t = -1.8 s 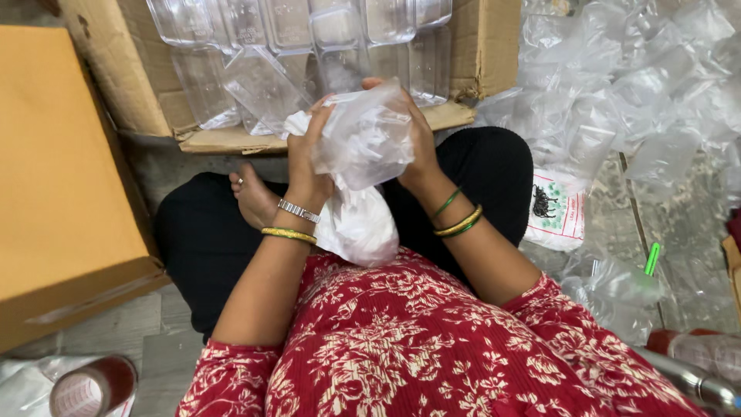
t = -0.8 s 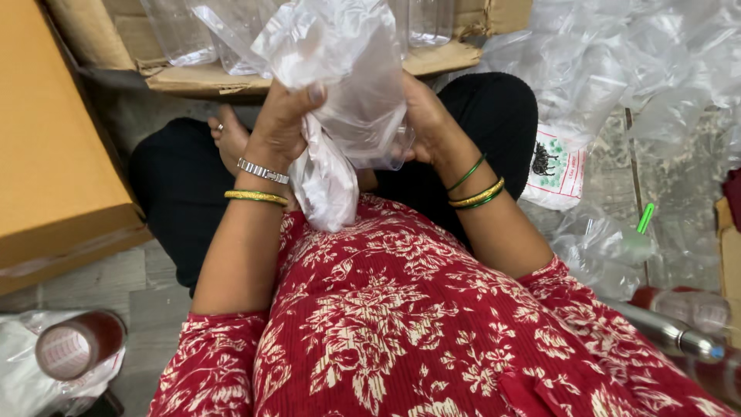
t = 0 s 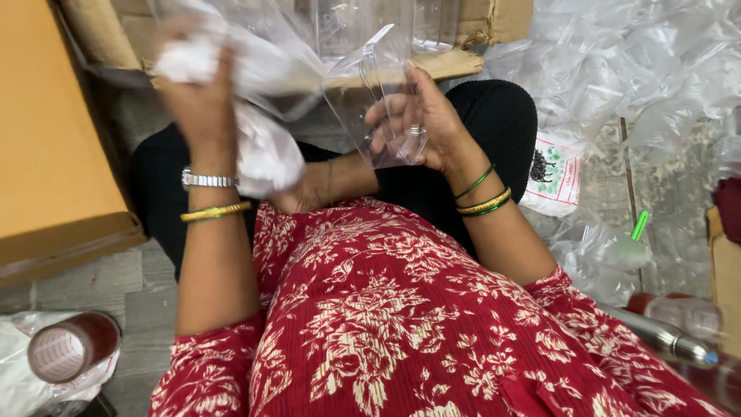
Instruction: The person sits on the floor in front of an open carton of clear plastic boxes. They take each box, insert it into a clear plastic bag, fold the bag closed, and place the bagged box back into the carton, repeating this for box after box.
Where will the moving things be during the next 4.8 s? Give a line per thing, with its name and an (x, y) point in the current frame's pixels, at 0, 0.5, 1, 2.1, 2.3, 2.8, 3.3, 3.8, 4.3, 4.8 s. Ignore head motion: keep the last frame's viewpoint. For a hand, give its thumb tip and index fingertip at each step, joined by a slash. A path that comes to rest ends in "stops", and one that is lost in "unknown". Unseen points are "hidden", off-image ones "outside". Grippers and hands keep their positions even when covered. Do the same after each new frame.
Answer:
bunch of white plastic bags: (255, 139) (318, 187) (308, 187) (311, 192) (309, 192) (313, 208) (283, 200) (275, 204) (272, 191) (269, 170)
clear plastic box: (373, 102) (354, 111) (343, 109) (341, 121) (344, 118) (335, 137) (335, 173) (347, 203) (347, 194) (343, 29)
clear plastic bag: (255, 52) hidden hidden hidden hidden hidden hidden hidden hidden (286, 116)
left hand: (236, 48)/(210, 33) (347, 105)/(351, 84) (341, 108)/(342, 83) (332, 105)/(334, 93) (335, 108)/(335, 93) (320, 122)/(327, 104) (316, 151)/(329, 129) (336, 187)/(338, 171) (334, 186)/(329, 156) (250, 111)/(233, 81)
right hand: (413, 63)/(372, 121) (381, 75)/(384, 39) (373, 86)/(392, 5) (361, 112)/(363, 44) (375, 95)/(382, 29) (353, 133)/(358, 67) (353, 188)/(363, 116) (370, 228)/(378, 154) (356, 231)/(370, 124) (313, 37)/outside

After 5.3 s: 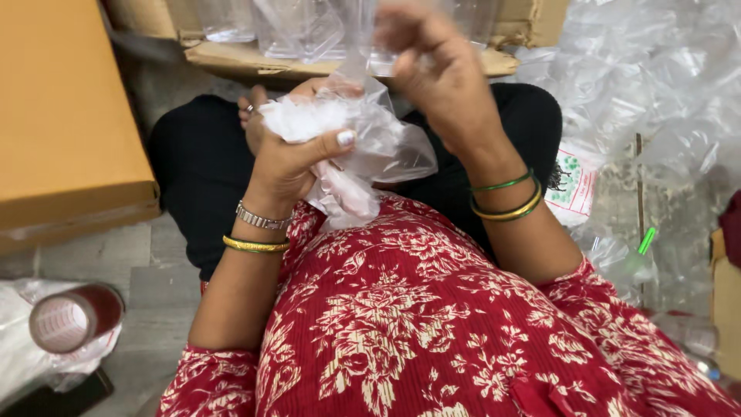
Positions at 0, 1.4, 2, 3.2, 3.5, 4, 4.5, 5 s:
bunch of white plastic bags: (333, 174) (340, 193) (343, 124) (382, 154) (385, 129) (384, 141) (377, 148) (345, 155)
clear plastic bag: (384, 141) (388, 183) (404, 89) (447, 125) (573, 76) (632, 85) hidden hidden
clear plastic bag: hidden hidden hidden hidden hidden hidden (380, 105) (363, 97)
left hand: (351, 138)/(345, 86) (364, 141)/(369, 118) (384, 41)/(376, 39) (410, 54)/(403, 65) (386, 85)/(379, 44) (403, 92)/(390, 85) (376, 71)/(359, 45) (334, 71)/(321, 64)
right hand: (390, 77)/(393, 30) (460, 105)/(443, 93) (501, 24)/(456, 32) (473, 72)/(458, 58) (654, 97)/(638, 85) (646, 84)/(689, 89) (385, 82)/(398, 71) (393, 53)/(393, 44)

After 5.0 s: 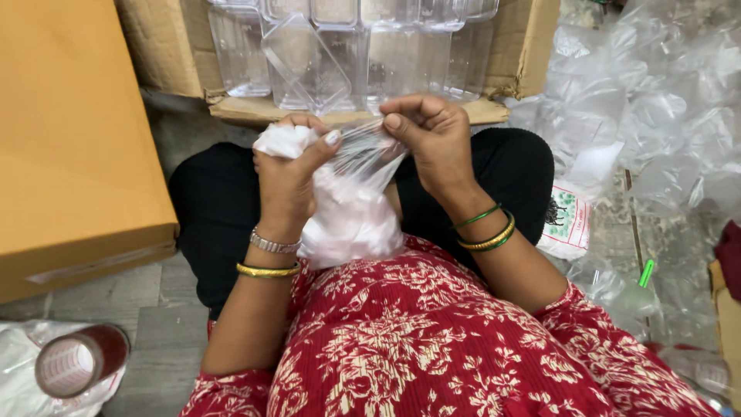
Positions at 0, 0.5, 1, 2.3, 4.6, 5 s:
bunch of white plastic bags: (345, 214) (320, 217) (308, 147) (361, 216) (356, 185) (385, 202)
clear plastic bag: (361, 160) (335, 110) (272, 59) (409, 191) hidden hidden
clear plastic box: (308, 65) (308, 65) (272, 69) hidden hidden hidden
left hand: (334, 139)/(322, 131) (292, 123)/(295, 113) (241, 55)/(251, 49) (366, 121)/(363, 128) (335, 122)/(323, 107) (372, 140)/(373, 127)
right hand: (389, 121)/(389, 113) (393, 19)/(383, 50) (308, 26)/(295, 13) (468, 136)/(452, 142) (385, 109)/(410, 96) (390, 151)/(393, 141)

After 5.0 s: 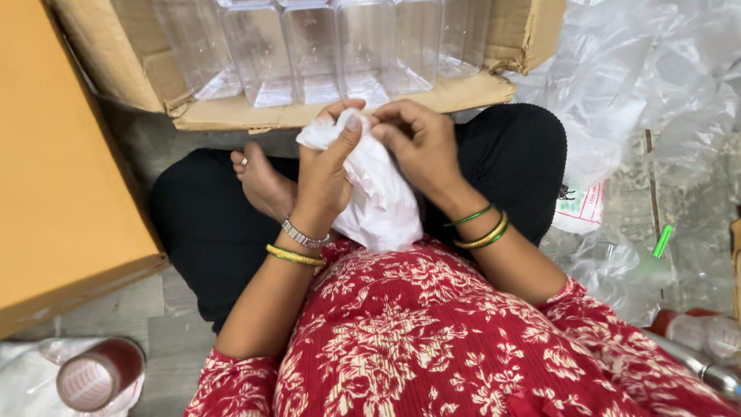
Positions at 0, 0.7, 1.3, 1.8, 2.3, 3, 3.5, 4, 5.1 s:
bunch of white plastic bags: (373, 188) (370, 193) (343, 205) (324, 198) (330, 137) (347, 149) (366, 174) (369, 192) (373, 207)
clear plastic bag: hidden (375, 132) (369, 174) (400, 127) (362, 56) (355, 83) (445, 86) (455, 127) (475, 186)
left hand: (354, 123)/(354, 107) (361, 138)/(341, 104) (342, 119)/(340, 119) (333, 101)/(328, 99) outside/(317, 11) (295, 31)/(284, 24) (367, 22)/(372, 22) (362, 59)/(365, 89) (431, 106)/(415, 130)
right hand: (375, 131)/(377, 121) (386, 134)/(387, 91) (401, 109)/(397, 116) (449, 28)/(445, 32) (385, 0)/outside (392, 9)/(381, 7) (453, 19)/(437, 20) (450, 74)/(426, 73) (511, 127)/(459, 113)

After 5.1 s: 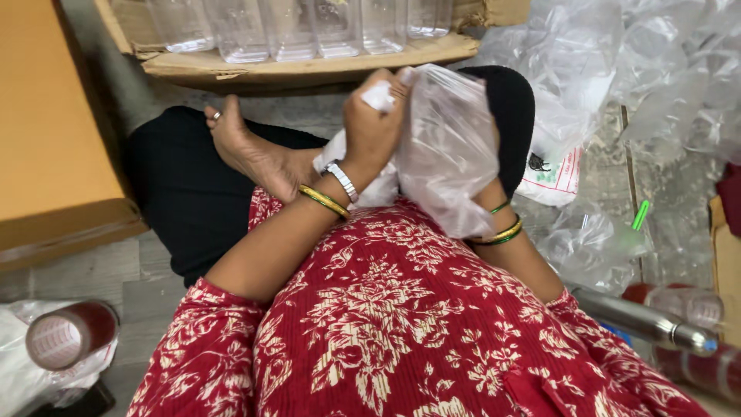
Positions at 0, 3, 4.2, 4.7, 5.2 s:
bunch of white plastic bags: (361, 168) (190, 53) (213, 59) (214, 189) (212, 219)
open cardboard carton of clear boxes: (303, 30) hidden outside (326, 6) (326, 6)
left hand: (409, 76)/(397, 100) outside outside (217, 54)/(192, 62) (264, 99)/(244, 95)

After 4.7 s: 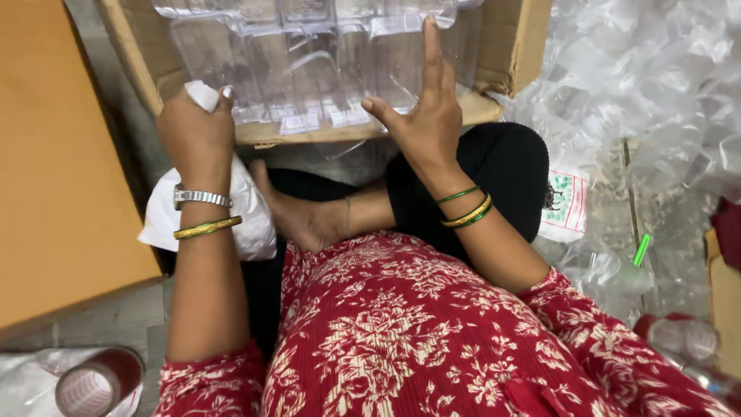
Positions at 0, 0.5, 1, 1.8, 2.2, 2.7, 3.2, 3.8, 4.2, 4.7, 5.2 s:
bunch of white plastic bags: (226, 208) (228, 237) (238, 262) (219, 96) (262, 186) (318, 240) (328, 228) (317, 236) (321, 238) (321, 247) (325, 254)
clear plastic box: hidden hidden hidden (292, 34) (227, 78) (354, 161) (328, 141) (345, 159) (347, 162) (342, 165) (343, 174)
clear plastic lid: hidden hidden hidden (303, 161) (342, 132) (387, 164) (376, 158) (381, 143) (385, 147) (374, 157) (373, 169)
left hand: (231, 92)/(208, 99) (274, 134)/(258, 131) (287, 169)/(281, 168) (304, 25)/outside (272, 83)/(251, 65) (316, 146)/(339, 123) (276, 134)/(312, 116) (317, 150)/(318, 125) (312, 152)/(321, 130) (304, 145)/(311, 124) (303, 152)/(316, 130)
right hand: (362, 105)/(437, 22) (342, 177)/(359, 130) (331, 167)/(329, 138) (316, 174)/(314, 159) (372, 124)/(364, 119) (396, 133)/(391, 121) (388, 157)/(380, 129) (366, 203)/(405, 74) (362, 218)/(410, 78) (384, 191)/(407, 91) (369, 219)/(386, 104)

